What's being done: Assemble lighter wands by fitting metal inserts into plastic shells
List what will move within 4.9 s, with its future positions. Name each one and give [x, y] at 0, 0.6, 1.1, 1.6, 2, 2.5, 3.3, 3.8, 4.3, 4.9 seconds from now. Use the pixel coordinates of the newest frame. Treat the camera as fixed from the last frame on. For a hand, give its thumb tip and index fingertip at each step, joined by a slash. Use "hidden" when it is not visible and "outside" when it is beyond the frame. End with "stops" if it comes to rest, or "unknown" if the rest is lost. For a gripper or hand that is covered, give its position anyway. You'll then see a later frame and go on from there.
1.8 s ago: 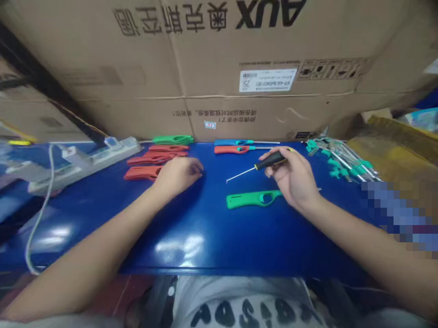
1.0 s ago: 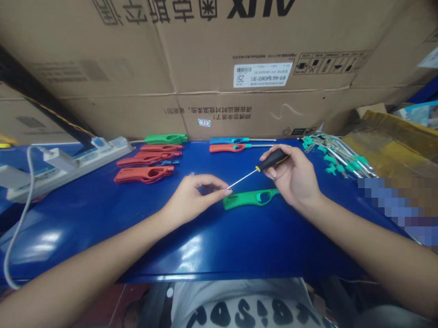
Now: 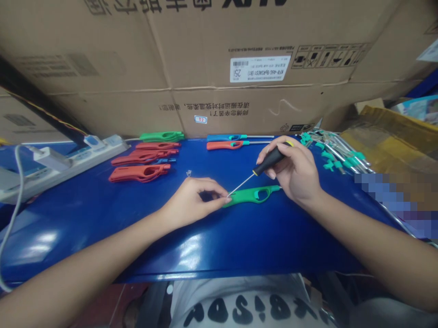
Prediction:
black and yellow screwdriver: [268, 161] [270, 169] [255, 180] [263, 163] [257, 173] [258, 174] [252, 179] [248, 177] [241, 177] [247, 184]
assembled green lighter wand: [250, 195] [250, 195] [250, 195] [248, 196] [250, 200] [251, 202] [250, 203] [249, 206] [256, 205] [255, 205]
left hand: [230, 199]/[230, 201] [236, 212]/[234, 214] [235, 218]/[236, 220] [233, 214]/[235, 189] [232, 211]/[240, 198] [235, 215]/[240, 202] [235, 217]/[237, 202] [240, 220]/[242, 203] [241, 220]/[247, 205] [240, 221]/[250, 206]
right hand: [277, 143]/[274, 152] [266, 162]/[267, 147] [245, 195]/[245, 164] [250, 179]/[263, 138] [247, 186]/[252, 151] [249, 190]/[254, 153] [245, 192]/[244, 160] [235, 191]/[229, 158] [245, 178]/[223, 155] [245, 180]/[231, 164]

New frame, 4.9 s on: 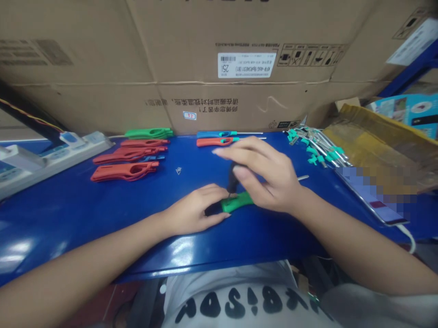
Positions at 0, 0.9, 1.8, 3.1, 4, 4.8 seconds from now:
black and yellow screwdriver: [233, 179] [230, 174] [244, 175] [233, 180] [238, 180] [234, 181]
right hand: [231, 175]/[217, 160] [234, 171]/[210, 153] [228, 186]/[223, 168] [232, 185]/[217, 171] [226, 193]/[219, 174] [227, 190]/[216, 177]

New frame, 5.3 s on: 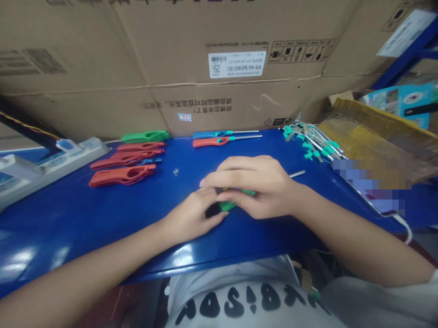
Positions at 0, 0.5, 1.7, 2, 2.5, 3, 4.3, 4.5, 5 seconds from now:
black and yellow screwdriver: [222, 190] [224, 181] [234, 178] [257, 135] [291, 141] [289, 145] [289, 143] [287, 142] [293, 143]
assembled green lighter wand: [231, 204] [230, 204] [233, 202] [235, 189] [234, 173] [216, 133] stops
left hand: [226, 211]/[231, 203] [227, 211]/[233, 202] [227, 212]/[233, 202] [210, 204]/[224, 187] [209, 178]/[214, 175] [199, 138]/[202, 135] [167, 132]/[161, 129] [158, 138]/[150, 135] [160, 133]/[157, 135]
right hand: [219, 195]/[202, 188] [221, 190]/[200, 171] [217, 196]/[216, 178] [244, 144]/[245, 133] [289, 144]/[281, 140] [290, 155]/[282, 146] [290, 147]/[284, 141] [282, 142]/[280, 136] [269, 141]/[263, 137]

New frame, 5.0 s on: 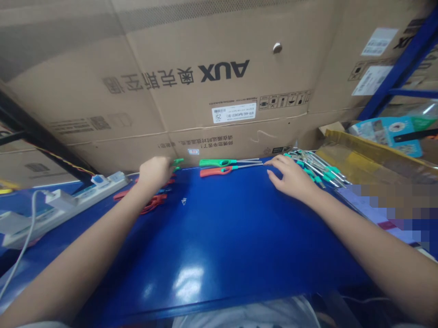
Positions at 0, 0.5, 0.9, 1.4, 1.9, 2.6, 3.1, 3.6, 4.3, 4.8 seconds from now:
green plastic shell half: [175, 163] [239, 212] [242, 209] [239, 206] [237, 200] [239, 219] [239, 218] [239, 218] [240, 218] [236, 219]
green plastic shell half: [175, 166] [239, 214] [242, 213] [239, 209] [237, 204] [234, 203] [234, 203] [234, 203] [224, 205] [224, 205]
left hand: [173, 167]/[171, 168] [244, 222]/[240, 224] [231, 219]/[231, 196] [228, 216]/[228, 201] [223, 209]/[224, 201] [223, 219]/[232, 211] [220, 217]/[230, 209] [220, 217]/[230, 209] [231, 227]/[234, 217] [228, 228]/[229, 218]
right hand: [269, 170]/[263, 166] [247, 223]/[249, 222] [254, 224]/[266, 217] [251, 219]/[244, 200] [253, 188]/[257, 200] [248, 211]/[247, 208] [249, 212]/[250, 210] [248, 211]/[247, 210] [311, 169]/[313, 167] [309, 164]/[311, 163]

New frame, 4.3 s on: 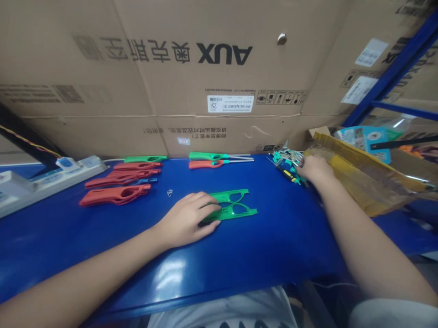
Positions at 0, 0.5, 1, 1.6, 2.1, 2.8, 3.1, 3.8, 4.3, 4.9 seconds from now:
green plastic shell half: [229, 212] [225, 213] [218, 217] stops
metal tube insert with wires: hidden [298, 158] [287, 154] [238, 195] [237, 197] [236, 200] [235, 203] [230, 205] stops
left hand: [218, 222]/[222, 212] [215, 223]/[216, 213] [202, 223]/[204, 215] [217, 211]/[218, 192] [210, 199]/[215, 207] [211, 206]/[213, 211] [216, 221]/[217, 212] [213, 214]/[216, 208] [213, 210]/[218, 205] [214, 214]/[220, 209]
right hand: [297, 169]/[299, 167] [296, 165]/[298, 164] [286, 156]/[285, 153] [241, 198]/[237, 196] [241, 199]/[236, 199] [243, 198]/[237, 198] [242, 199]/[237, 201] [238, 208]/[231, 204] stops

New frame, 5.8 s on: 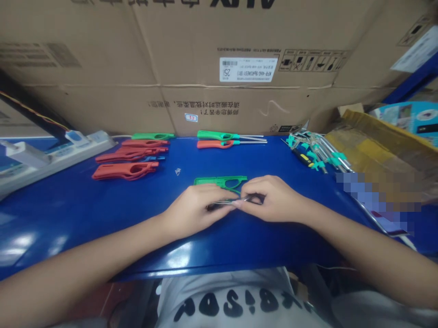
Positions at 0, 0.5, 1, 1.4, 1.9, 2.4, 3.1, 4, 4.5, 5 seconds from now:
metal tube insert with wires: [241, 200] [256, 180] [255, 190] [256, 194] [257, 199] [257, 200] [253, 201] [255, 196] [253, 196] [252, 199]
left hand: [233, 207]/[238, 201] [226, 182]/[223, 198] [222, 195]/[228, 190] [220, 193]/[227, 190] [220, 194]/[229, 192] [221, 196]/[229, 195] [222, 199]/[230, 197] [224, 201]/[226, 197] [226, 205]/[234, 193] [227, 206]/[235, 199]
right hand: [236, 203]/[254, 208] [252, 181]/[263, 182] [247, 194]/[259, 195] [253, 194]/[251, 200] [261, 201]/[260, 203] [261, 198]/[267, 205] [249, 203]/[258, 203] [254, 198]/[264, 198] [242, 195]/[241, 195] [239, 202]/[234, 196]

